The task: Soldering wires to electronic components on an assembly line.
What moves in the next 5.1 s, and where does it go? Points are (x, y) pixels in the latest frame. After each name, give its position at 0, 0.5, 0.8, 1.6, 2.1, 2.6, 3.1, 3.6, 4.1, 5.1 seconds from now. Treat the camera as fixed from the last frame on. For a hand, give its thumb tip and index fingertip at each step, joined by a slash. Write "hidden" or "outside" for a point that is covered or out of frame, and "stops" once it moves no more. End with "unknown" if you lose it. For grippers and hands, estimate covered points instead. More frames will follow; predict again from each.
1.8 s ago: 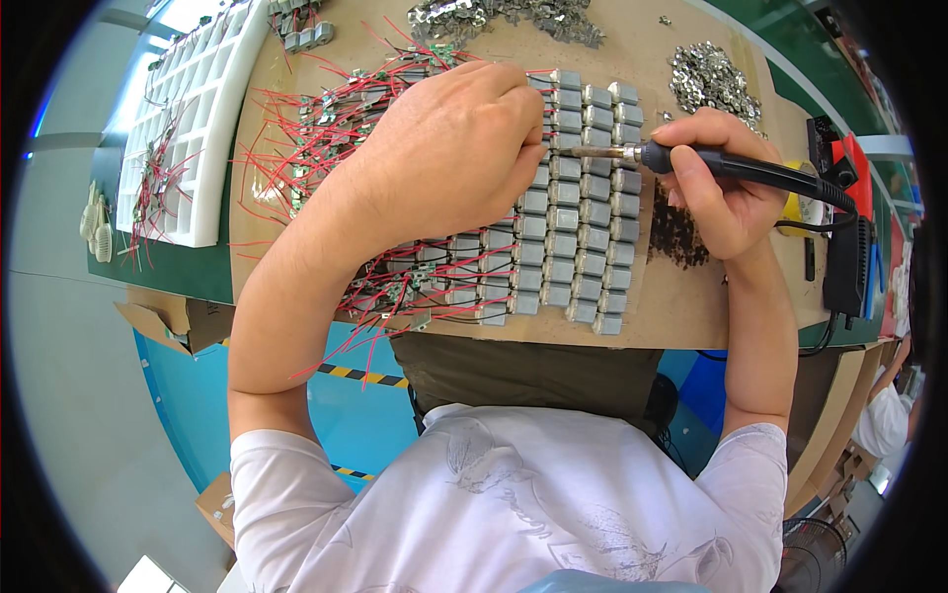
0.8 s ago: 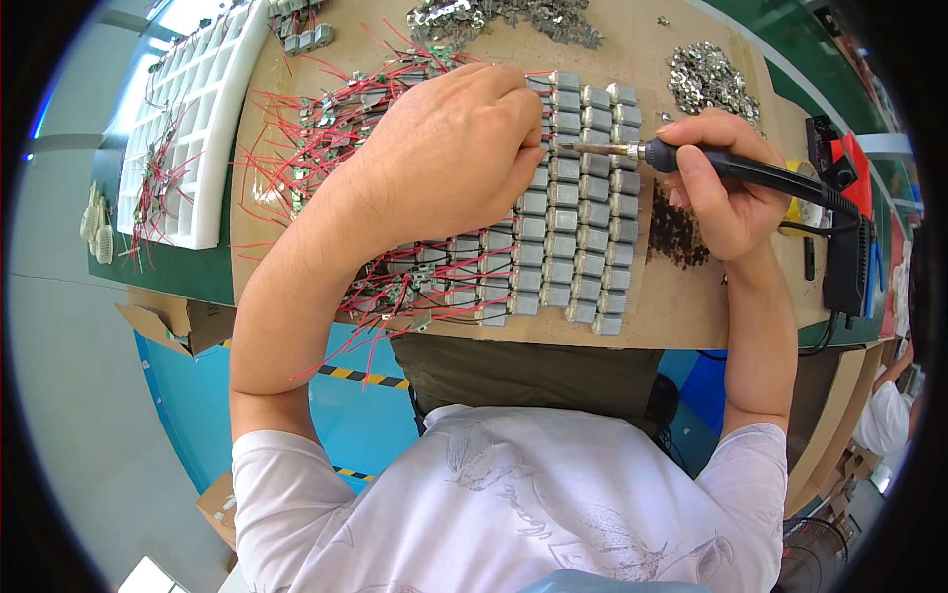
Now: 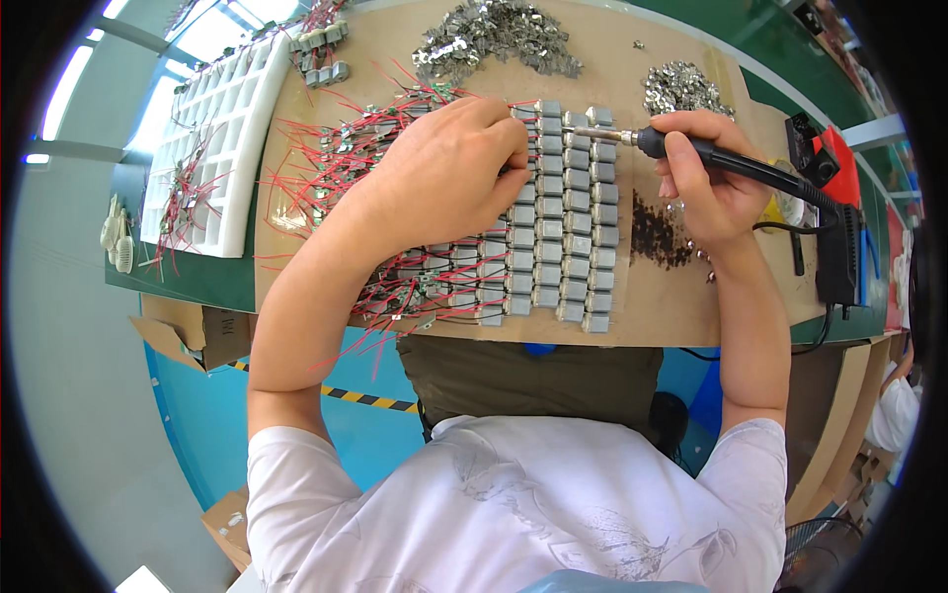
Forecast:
black soldering iron: (690, 147) (694, 149) (686, 127) (688, 130) (684, 141) (680, 142) (678, 144) (678, 143) (708, 171) (656, 160)
small circuit board with red and black wires: hidden hidden hidden hidden hidden hidden (158, 180) (142, 166) hidden hidden
left hand: (516, 172)/(506, 158) (488, 159)/(480, 133) (201, 152)/(204, 137) (175, 185)/(157, 172) (180, 160)/(154, 158) (180, 184)/(160, 144) (167, 172)/(130, 122) (138, 174)/(118, 130) (135, 173)/(139, 163) (144, 160)/(154, 128)
right hand: (666, 140)/(658, 119) (682, 139)/(669, 116) (676, 124)/(660, 92) (671, 128)/(655, 100) (659, 138)/(650, 106) (658, 143)/(648, 110) (657, 144)/(646, 110) (656, 144)/(645, 110) (651, 152)/(651, 123) (617, 161)/(623, 130)

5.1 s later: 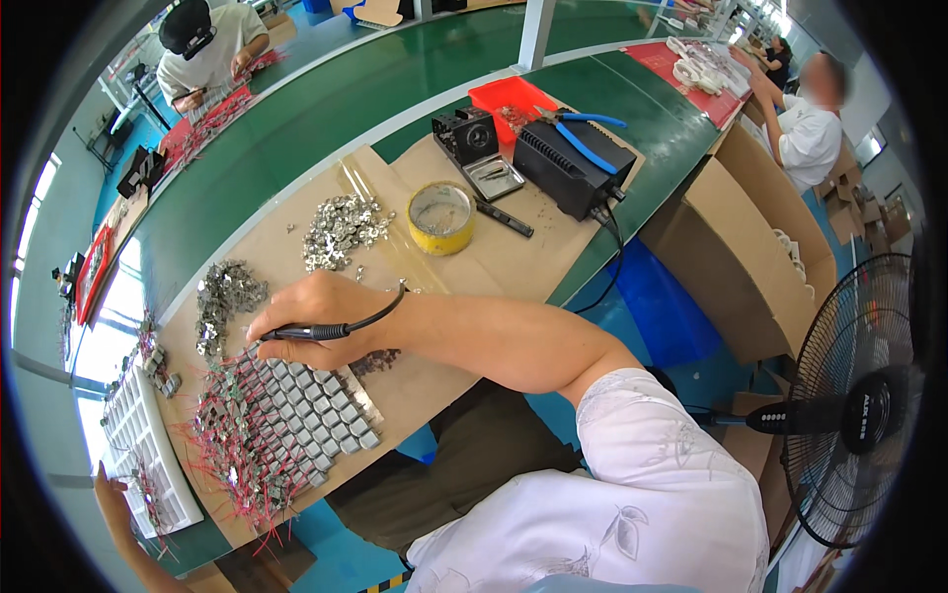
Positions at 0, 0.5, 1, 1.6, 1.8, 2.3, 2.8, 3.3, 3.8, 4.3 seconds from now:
black soldering iron: (293, 332) (311, 312) (257, 310) (258, 297) (255, 286) (282, 257) (316, 233) (349, 220) (278, 245) (267, 303)
small circuit board with red and black wires: hidden (123, 460) hidden hidden hidden hidden hidden hidden hidden (178, 329)
left hand: (110, 488)/(102, 462) (111, 495)/(105, 469) (108, 413)/(106, 414) (112, 340)/(109, 340) (112, 322)/(109, 323) (98, 324)/(95, 325) (95, 478)/(92, 479) (92, 474)/(95, 470) (174, 343)/(165, 305) (192, 318)/(159, 288)
right hand: (269, 361)/(259, 341) (274, 345)/(258, 335) (238, 337)/(236, 326) (235, 320)/(235, 307) (236, 309)/(237, 298) (260, 277)/(259, 269) (275, 254)/(275, 240) (294, 230)/(290, 215) (249, 258)/(226, 250) (246, 345)/(237, 312)

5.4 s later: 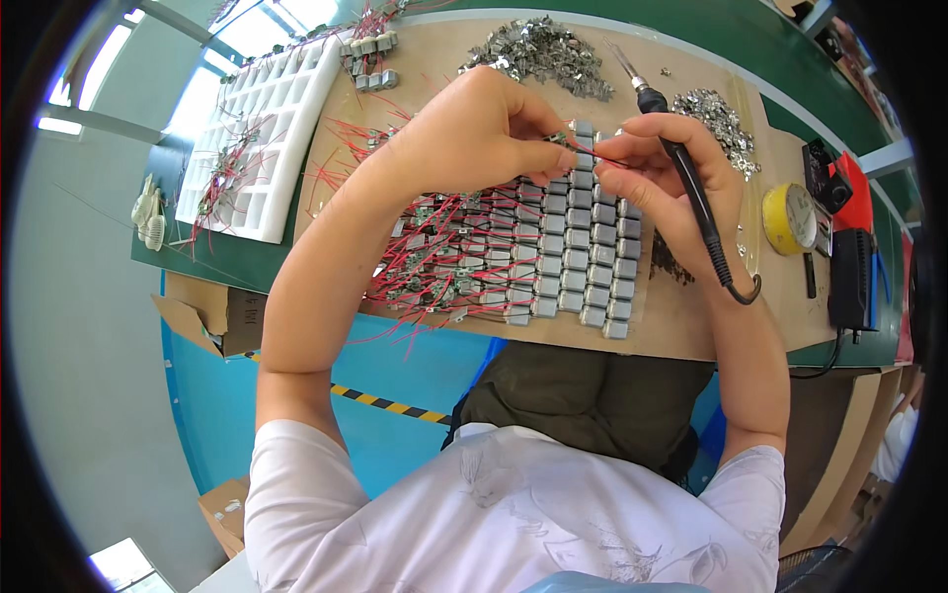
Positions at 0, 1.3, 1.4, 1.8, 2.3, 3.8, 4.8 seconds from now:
black soldering iron: (677, 153) (660, 157) (660, 160) (721, 121) (698, 187) (684, 192) (683, 192)
small circuit board with red and black wires: (566, 144) (566, 172) (575, 172) (560, 192) stops
left hand: (559, 166)/(567, 142) (563, 178)/(554, 179) (569, 178)/(560, 178) (548, 200)/(541, 188) (549, 191)/(538, 182) stops
right hand: (614, 172)/(625, 124) (605, 179)/(608, 137) (606, 179)/(608, 137) (716, 132)/(689, 82) (690, 175)/(669, 162) (676, 184)/(657, 169) (674, 185)/(657, 169)

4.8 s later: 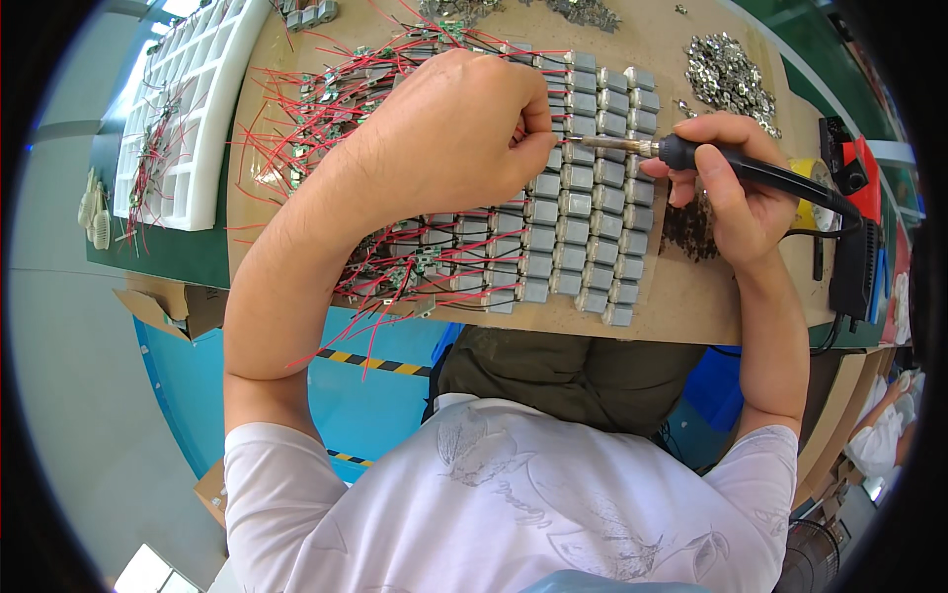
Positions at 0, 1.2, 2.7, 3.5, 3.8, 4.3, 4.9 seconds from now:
black soldering iron: (711, 157) (724, 167) (714, 179) (711, 178) (719, 178) (726, 177) (747, 180)
left hand: (534, 137)/(517, 127) (536, 142)/(526, 121) (532, 149)/(523, 135) (528, 146)/(524, 133) (528, 145)/(523, 132) (529, 147)/(524, 135) (546, 155)/(536, 142)
right hand: (700, 147)/(681, 124) (717, 154)/(700, 134) (701, 167)/(687, 150) (699, 167)/(685, 150) (703, 167)/(690, 150) (716, 163)/(703, 142) (738, 167)/(726, 147)

